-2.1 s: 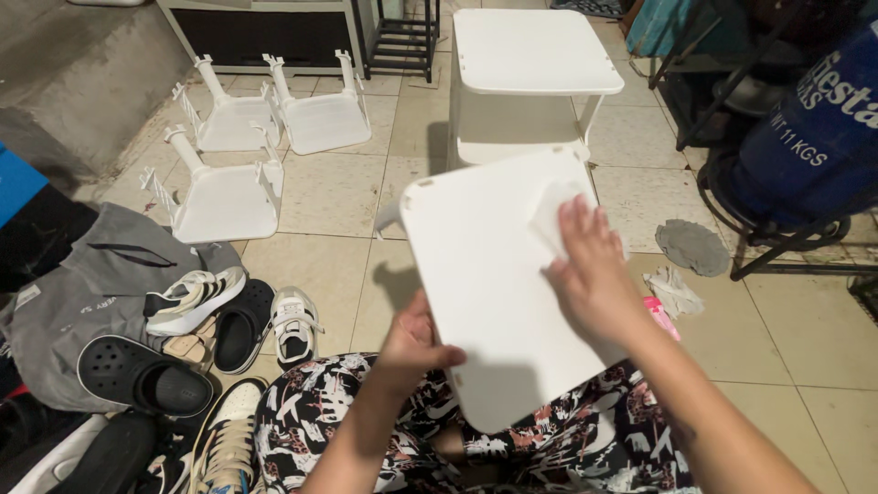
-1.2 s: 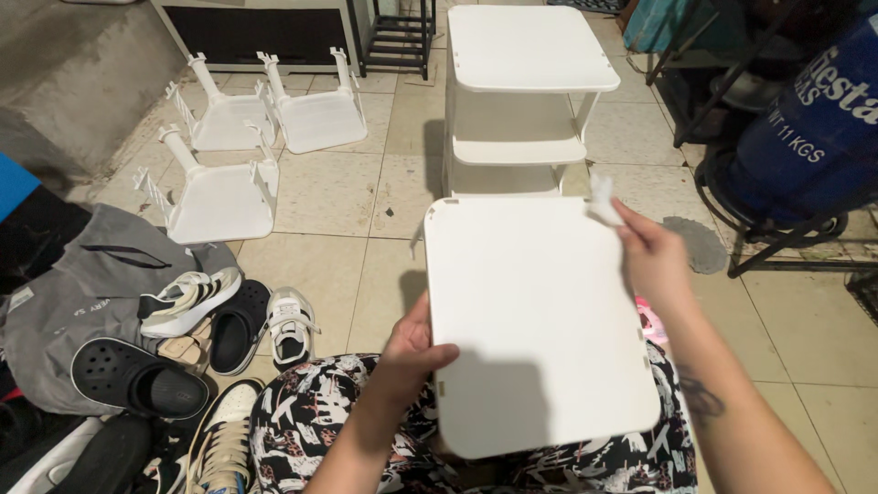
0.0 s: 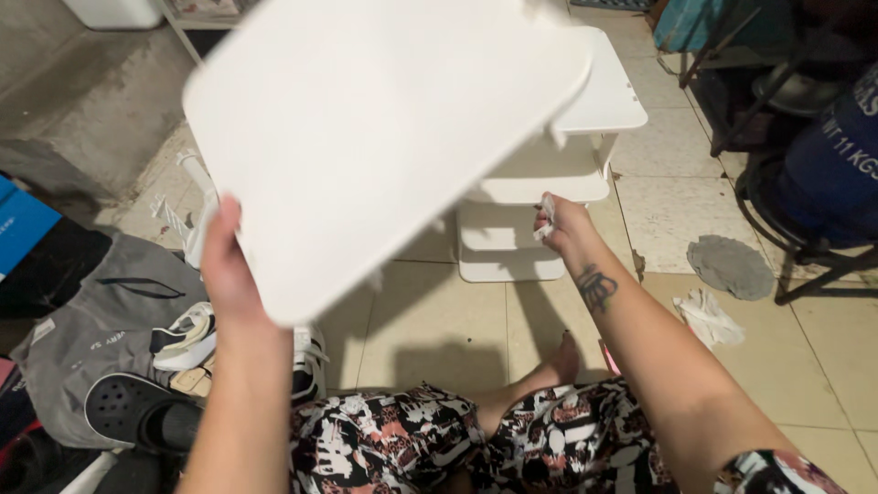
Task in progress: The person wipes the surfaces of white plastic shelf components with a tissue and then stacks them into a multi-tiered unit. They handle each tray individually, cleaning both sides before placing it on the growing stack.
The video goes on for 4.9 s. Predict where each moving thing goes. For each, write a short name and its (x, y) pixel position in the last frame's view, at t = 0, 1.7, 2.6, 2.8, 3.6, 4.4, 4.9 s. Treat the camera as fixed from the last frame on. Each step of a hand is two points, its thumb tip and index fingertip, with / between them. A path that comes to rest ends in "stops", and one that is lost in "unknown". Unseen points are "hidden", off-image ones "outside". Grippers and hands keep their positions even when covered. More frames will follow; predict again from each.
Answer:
white plastic shelf tray: (377, 137) outside (573, 5) (569, 11) (611, 16) (669, 19) (619, 18)
white multi-tier shelf unit: (538, 178) (538, 178) (538, 178) (538, 178) (525, 218) (557, 210) (522, 216)
white wet wipe: (546, 220) (658, 329) stops
left hand: (226, 203)/(265, 163) outside (442, 76)/outside (439, 78)/(440, 8) (511, 118)/(488, 58) (483, 75)/(472, 28) (462, 104)/(446, 57)
right hand: (544, 196)/(546, 197) outside (635, 56)/(640, 41) (631, 62)/(637, 46) (632, 115)/(663, 90) (595, 135)/(603, 118) (605, 136)/(614, 123)

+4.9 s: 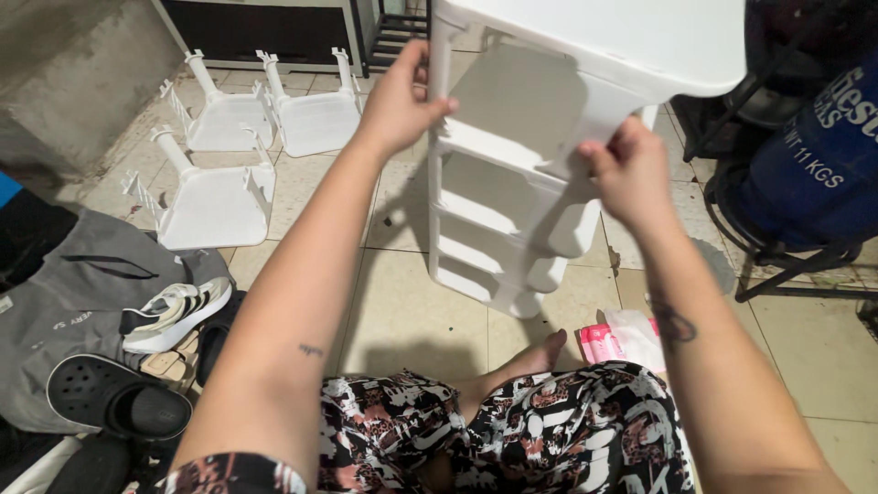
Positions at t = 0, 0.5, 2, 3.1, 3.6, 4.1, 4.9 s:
white plastic shelf tray: (604, 34) (631, 34) (614, 42) (593, 37) (593, 38) (589, 43) (534, 38)
white multi-tier shelf unit: (510, 213) (528, 221) (490, 210) (485, 209) stops
left hand: (451, 106)/(437, 59) (518, 161)/(492, 110) (434, 103)/(397, 37) (431, 107)/(419, 61) (429, 112)/(419, 66) (428, 123)/(410, 86) (381, 97)/(375, 66)
right hand: (587, 146)/(595, 134) (629, 138)/(687, 86) (581, 140)/(611, 107) (590, 130)/(613, 92) (587, 129)/(602, 93) (599, 126)/(627, 89) outside/(762, 18)

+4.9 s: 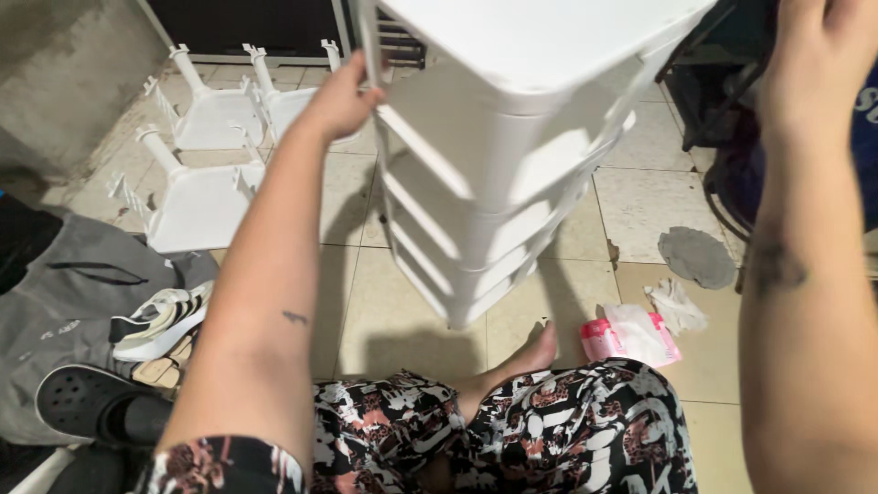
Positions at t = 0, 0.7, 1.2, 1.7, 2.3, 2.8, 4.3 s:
white plastic shelf tray: (542, 27) (539, 25) (564, 35) (576, 42) (558, 32) (548, 34) (602, 16)
white multi-tier shelf unit: (487, 213) (487, 239) (516, 259) (517, 245) (514, 247) (512, 246) (530, 204)
left hand: (383, 91)/(377, 58) (470, 230)/(388, 175) outside outside outside (420, 230)/(394, 197) (464, 135)/(452, 126)
right hand: outside/(785, 6) (558, 207)/(576, 177) (508, 221)/(499, 211) outside outside (637, 140)/(614, 131) (620, 142)/(642, 90)

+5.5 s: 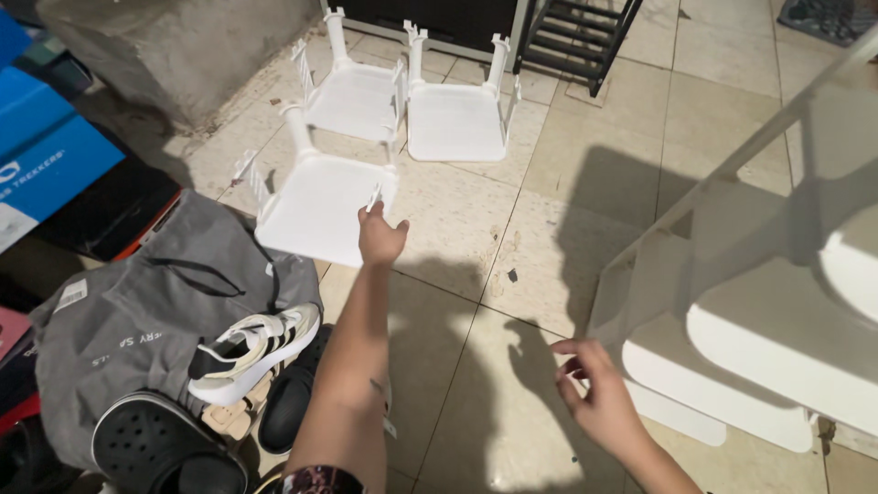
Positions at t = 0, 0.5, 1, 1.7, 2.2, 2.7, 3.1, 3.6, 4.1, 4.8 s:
white plastic shelf tray: (327, 206) (381, 299) outside hidden outside outside hidden hidden hidden hidden
left hand: (406, 224)/(379, 204) (389, 237)/(376, 205) (502, 392)/(492, 298) outside outside outside outside outside outside outside
right hand: (560, 379)/(556, 352) (566, 454)/(552, 427) outside outside outside outside outside outside outside outside

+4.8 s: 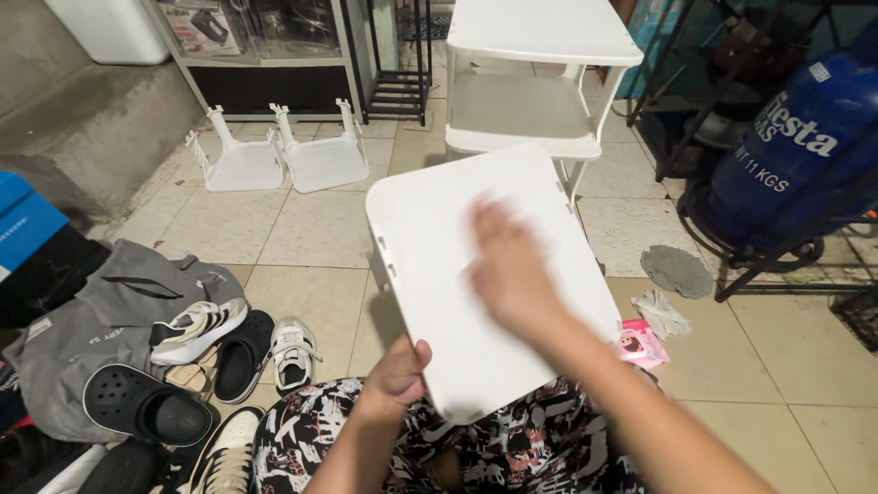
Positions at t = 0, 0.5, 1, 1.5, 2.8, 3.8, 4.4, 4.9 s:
white plastic shelf tray: (491, 277) (453, 268) (446, 257) (466, 263) (509, 314) (481, 261) (501, 293) (462, 267)
white wet wipe: (508, 236) (564, 218) (544, 275) (480, 321) (451, 224) (481, 282) (576, 188) (563, 234)
left hand: (425, 343)/(469, 317) (382, 325)/(443, 301) (384, 309)/(434, 285) (393, 306)/(451, 297) (474, 394)/(487, 342) (410, 313)/(463, 288) (449, 337)/(477, 318) (375, 316)/(446, 290)
right hand: (472, 266)/(482, 200) (538, 286)/(542, 227) (501, 329)/(492, 292) (428, 397)/(409, 327) (437, 271)/(432, 211) (458, 338)/(456, 272) (507, 211)/(538, 146) (534, 274)/(570, 205)

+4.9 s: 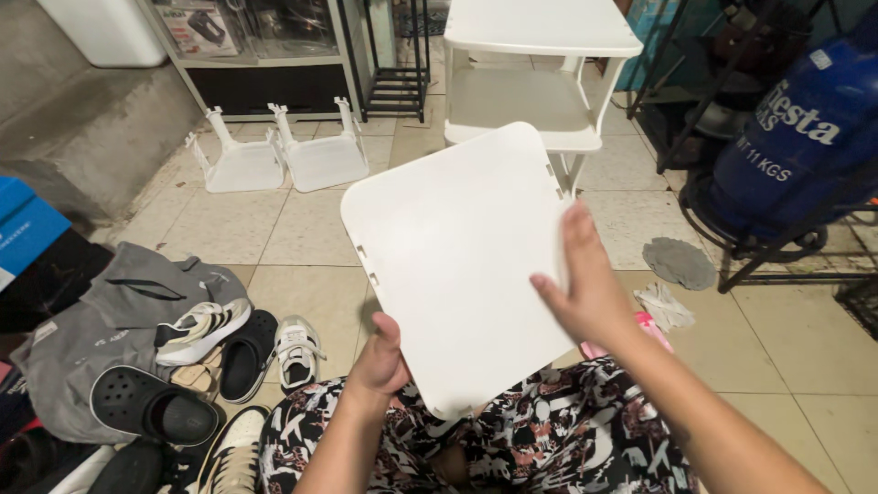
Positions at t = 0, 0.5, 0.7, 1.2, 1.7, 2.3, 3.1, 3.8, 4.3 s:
white plastic shelf tray: (466, 268) (487, 262) (487, 304) (499, 328) (484, 317) (455, 313) (406, 291) (440, 298) (399, 277)
white wet wipe: (565, 233) (584, 309) (555, 359) (469, 290) (446, 255) (584, 171) (545, 253) (585, 205) (520, 233)
left hand: (382, 317)/(451, 291) (342, 276)/(425, 255) (423, 303)/(444, 288) (429, 353)/(436, 313) (426, 355)/(439, 322) (384, 368)/(405, 333) (383, 359)/(393, 315) (273, 314)/(379, 278) (440, 310)/(437, 292)
right hand: (539, 274)/(572, 205) (559, 299)/(555, 286) (537, 353)/(530, 339) (466, 355)/(474, 272) (442, 316)/(453, 236) (597, 207)/(589, 173) (546, 277)/(550, 240) (557, 207)/(547, 197) (498, 241)/(529, 203)

